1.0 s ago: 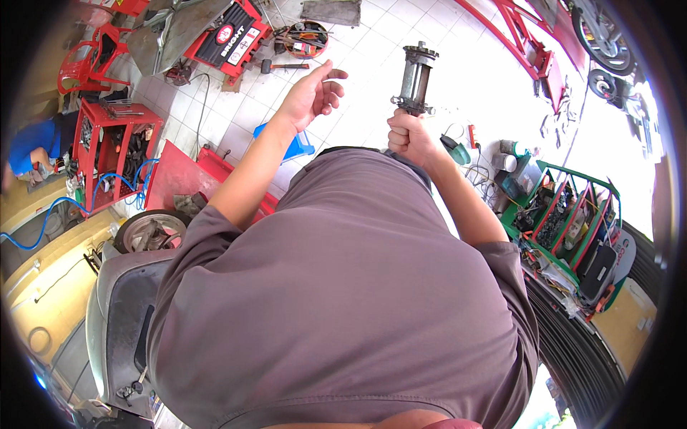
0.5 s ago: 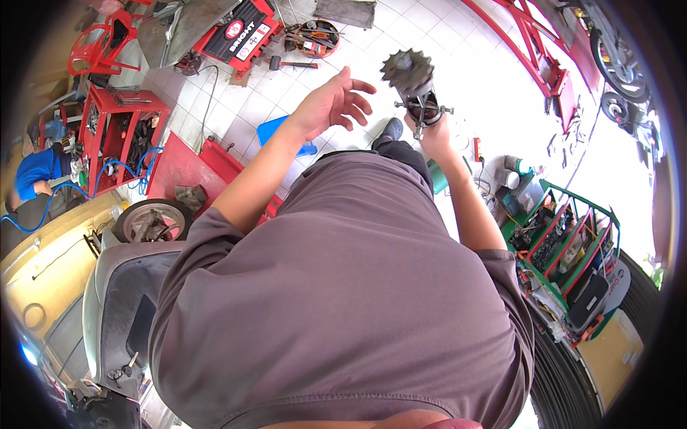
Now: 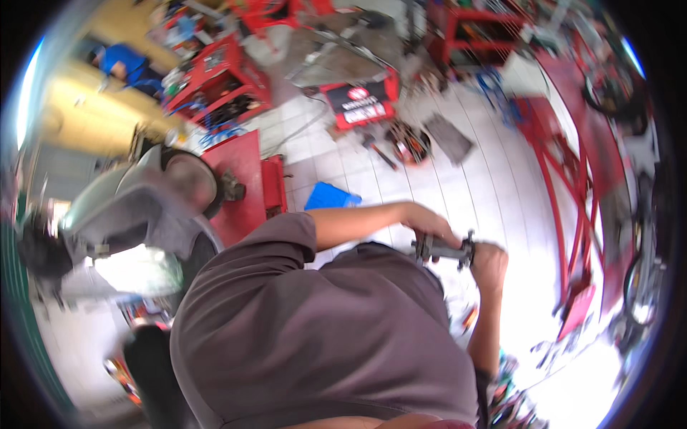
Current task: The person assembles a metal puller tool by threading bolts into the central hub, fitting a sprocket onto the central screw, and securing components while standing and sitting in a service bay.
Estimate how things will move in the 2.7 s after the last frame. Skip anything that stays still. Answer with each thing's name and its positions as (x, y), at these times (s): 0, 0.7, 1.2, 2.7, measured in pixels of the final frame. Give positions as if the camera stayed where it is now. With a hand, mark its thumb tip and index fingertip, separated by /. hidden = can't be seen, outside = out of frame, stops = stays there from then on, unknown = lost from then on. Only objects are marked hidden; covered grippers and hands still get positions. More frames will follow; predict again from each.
metal puller tool with sprocket: (444, 250) (451, 202) (433, 142) (400, 310)
left hand: (455, 247)/(446, 258) (458, 223)/(456, 216) (436, 159)/(433, 161) (408, 285)/(417, 285)
right hand: (476, 251)/(475, 255) (475, 196)/(463, 165) (425, 154)/(442, 119) (379, 295)/(430, 324)

